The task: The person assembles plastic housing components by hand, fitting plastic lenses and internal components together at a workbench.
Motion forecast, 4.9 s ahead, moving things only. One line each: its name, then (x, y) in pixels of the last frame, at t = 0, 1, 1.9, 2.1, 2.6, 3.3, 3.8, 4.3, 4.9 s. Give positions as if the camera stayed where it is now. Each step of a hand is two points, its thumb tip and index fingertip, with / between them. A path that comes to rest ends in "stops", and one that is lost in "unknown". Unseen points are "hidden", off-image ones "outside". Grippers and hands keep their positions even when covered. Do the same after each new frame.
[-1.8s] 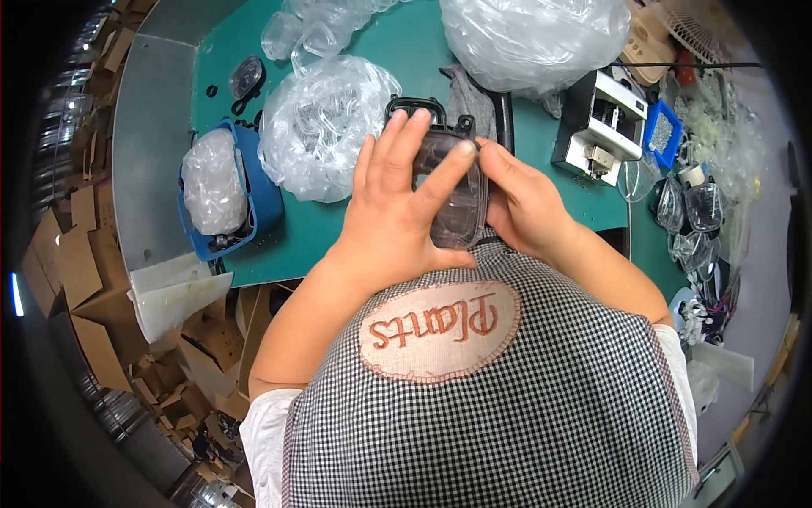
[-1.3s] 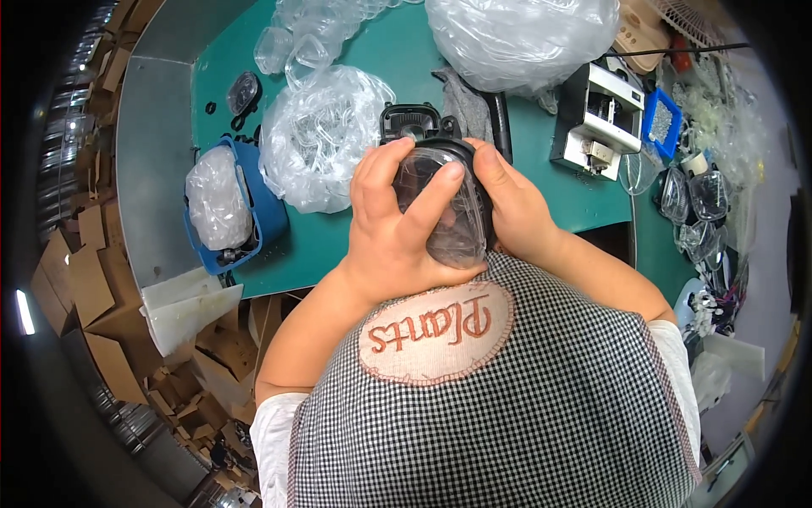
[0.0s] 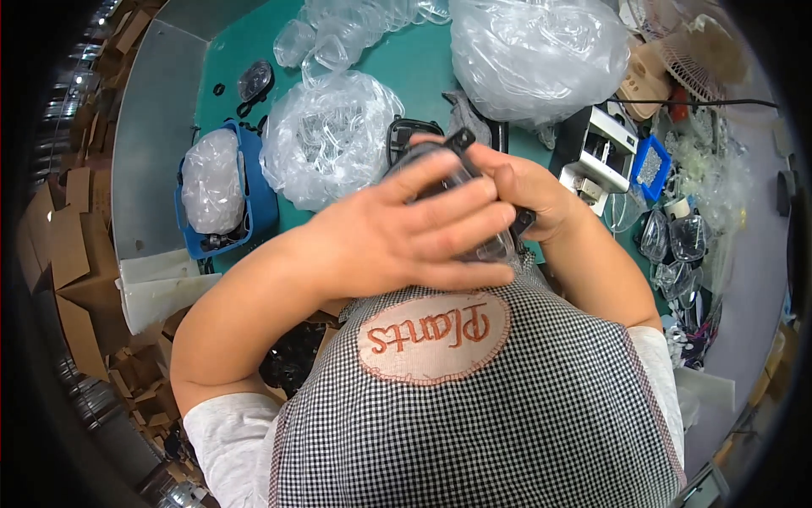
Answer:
black housing with clear lens: (459, 201) (454, 187) (441, 200) (439, 203) (444, 222) (443, 244) (449, 248) (460, 251) (459, 264)
left hand: (438, 259)/(498, 261) (485, 240)/(432, 122) (441, 224)/(433, 146) (443, 244)/(441, 174) (440, 229)/(427, 183) (425, 280)/(410, 211) (426, 280)/(413, 219) (417, 254)/(433, 231) (421, 269)/(434, 251)
right hand: (490, 174)/(429, 149) (500, 202)/(465, 133) (470, 241)/(438, 165) (475, 234)/(432, 173) (469, 212)/(438, 178) (493, 265)/(454, 212) (483, 272)/(454, 218) (495, 281)/(463, 223) (494, 294)/(456, 235)

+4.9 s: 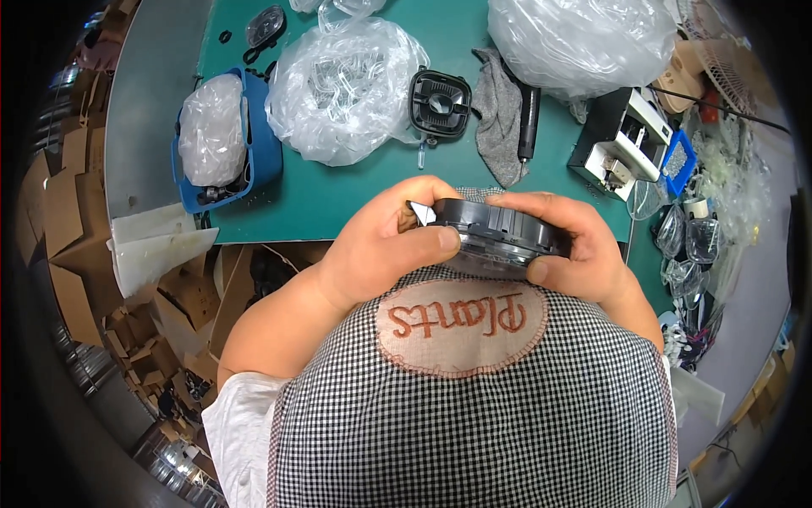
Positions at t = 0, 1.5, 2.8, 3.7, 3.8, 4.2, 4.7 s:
black housing with clear lens: (495, 235) (490, 223) (489, 202) (495, 195) (490, 193) (477, 154) (497, 140)
left hand: (453, 237)/(465, 217) (483, 252)/(482, 186) (478, 225)/(465, 164) (486, 218)/(471, 140) (489, 205)/(471, 154) (407, 112)/(437, 113) (416, 112)/(458, 110)
right hand: (530, 273)/(495, 202) (500, 274)/(494, 194) (505, 252)/(512, 177) (503, 240)/(509, 173) (501, 232)/(508, 168) (529, 203)/(525, 114) (568, 159)/(526, 115)

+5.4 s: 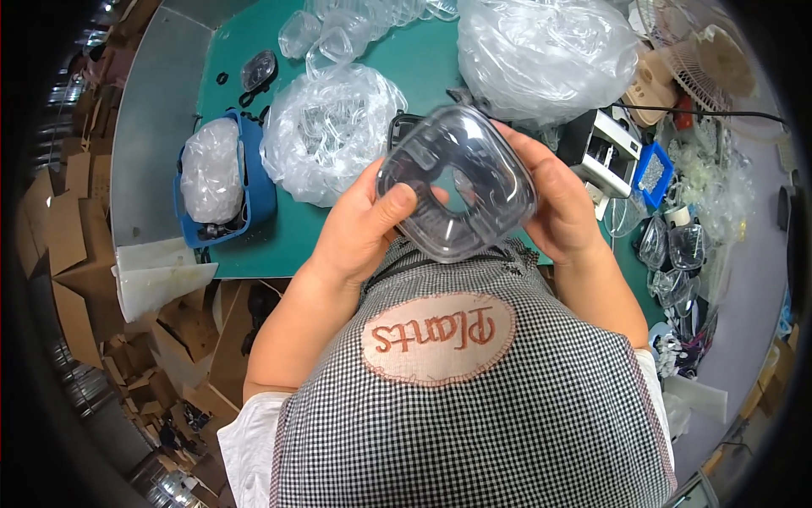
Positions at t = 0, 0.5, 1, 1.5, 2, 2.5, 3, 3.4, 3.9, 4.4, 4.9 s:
black housing with clear lens: (457, 183) (455, 164) (441, 165) (397, 151) (249, 72) (269, 75) (262, 77) stops
left hand: (414, 188)/(432, 163) (379, 169)/(428, 157) (360, 170)/(409, 161) (346, 152)/(365, 147) (240, 66)/(236, 76) (267, 69)/(250, 73) (239, 57)/(235, 52) (293, 129)/(293, 112) (371, 174)/(358, 135) (359, 195)/(352, 164) (326, 184)/(331, 175)
right hand: (539, 161)/(492, 130) (526, 145)/(490, 135) (509, 151)/(477, 131) (449, 145)/(446, 124) (471, 137)/(470, 135) (449, 138)/(449, 135) (446, 147)/(448, 142) (454, 154)/(453, 148) (455, 166)/(454, 154) (452, 175)/(452, 165) (447, 185)/(449, 170)

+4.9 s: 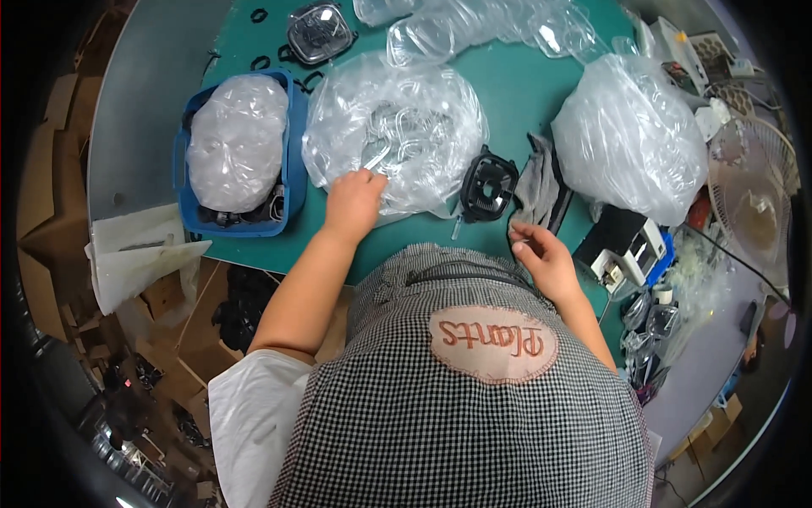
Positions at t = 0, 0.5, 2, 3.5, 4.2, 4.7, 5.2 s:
black square housing base: (488, 188) (488, 188) (489, 211) (492, 204) stops
pair of black housings with clear lenses: (651, 317) (651, 317) (651, 317) (638, 319) (636, 301) (632, 303) (693, 267)
left hand: (376, 195)/(383, 186) (419, 212)/(420, 188) (433, 249)/(444, 226) (492, 257)/(504, 240) (489, 262)/(500, 245) (480, 274)/(487, 253) (448, 262)/(449, 241)
right hand: (516, 247)/(517, 228) (503, 232)/(509, 209) (498, 205)/(501, 192) (645, 332)/(643, 325) (638, 310)/(641, 313) (635, 307)/(642, 309) (701, 304)/(714, 274)

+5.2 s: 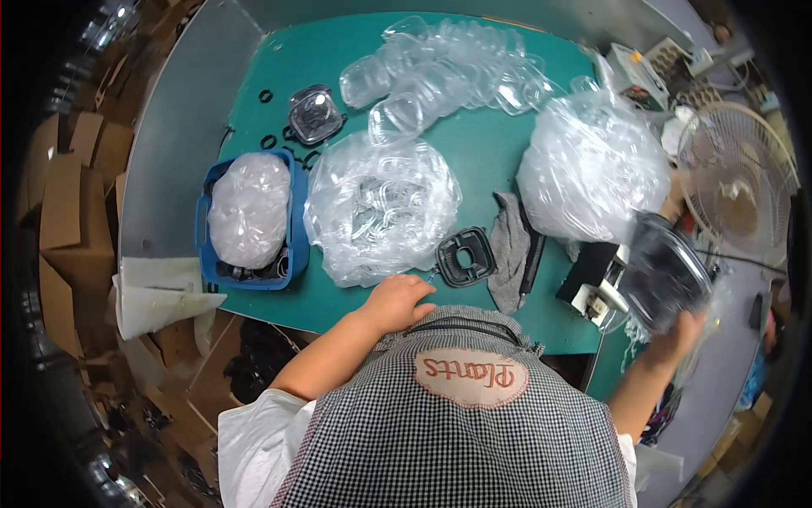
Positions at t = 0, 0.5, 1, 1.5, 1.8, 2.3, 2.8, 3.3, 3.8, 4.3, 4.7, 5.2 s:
pair of black housings with clear lenses: (662, 273) (337, 126) (300, 115) (300, 115) (300, 115) (300, 115) (300, 115) (300, 115) (300, 115) (300, 115) (300, 115) hidden
pair of black housings with clear lenses: (649, 373) (649, 373) (649, 373) (649, 373) (649, 373) (633, 365) (676, 356) (664, 329) (678, 350) (569, 317) (466, 289) (301, 120)
left hand: (429, 309)/(430, 291) (402, 298)/(401, 280) (403, 289)/(405, 276) (405, 309)/(410, 295) (442, 315)/(448, 301) (539, 328)/(549, 316) (559, 334)/(568, 322) (552, 341)/(560, 327) (562, 338)/(573, 320) (570, 363)/(548, 264) (455, 307)/(451, 249) (285, 111)/(280, 124)
right hand: (679, 308)/(692, 275) (341, 99)/(347, 105) (337, 110)/(356, 82) (557, 250)/(554, 241) (621, 323)/(621, 317) (639, 365)/(637, 376) (681, 371)/(680, 362) (680, 333)/(674, 328) (697, 381)/(700, 351) (619, 307)/(587, 279) (513, 278)/(494, 239) (573, 255)/(566, 237)

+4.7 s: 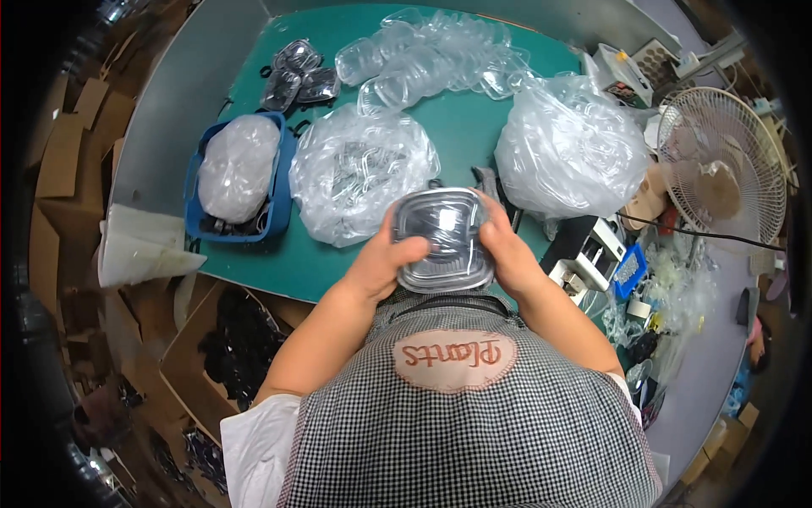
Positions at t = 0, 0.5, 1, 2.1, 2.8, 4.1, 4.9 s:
pair of black housings with clear lenses: (443, 240) (306, 84) (296, 81) (291, 91) (291, 91) (291, 91) hidden
black housing with clear lens: (641, 353) (641, 353) (641, 353) (648, 352) (581, 283) (320, 82) hidden
left hand: (429, 245)/(431, 200) (293, 72)/(286, 86) (258, 68)/(264, 73) (275, 70)/(294, 66) (564, 297)/(564, 224) (335, 100)/(331, 100) (357, 251)/(357, 241)
right hand: (489, 224)/(474, 194) (553, 221)/(546, 209) (610, 267)/(605, 260) (642, 347)/(649, 354) (624, 302)/(608, 262) (558, 238)/(553, 227) (533, 274)/(526, 260)

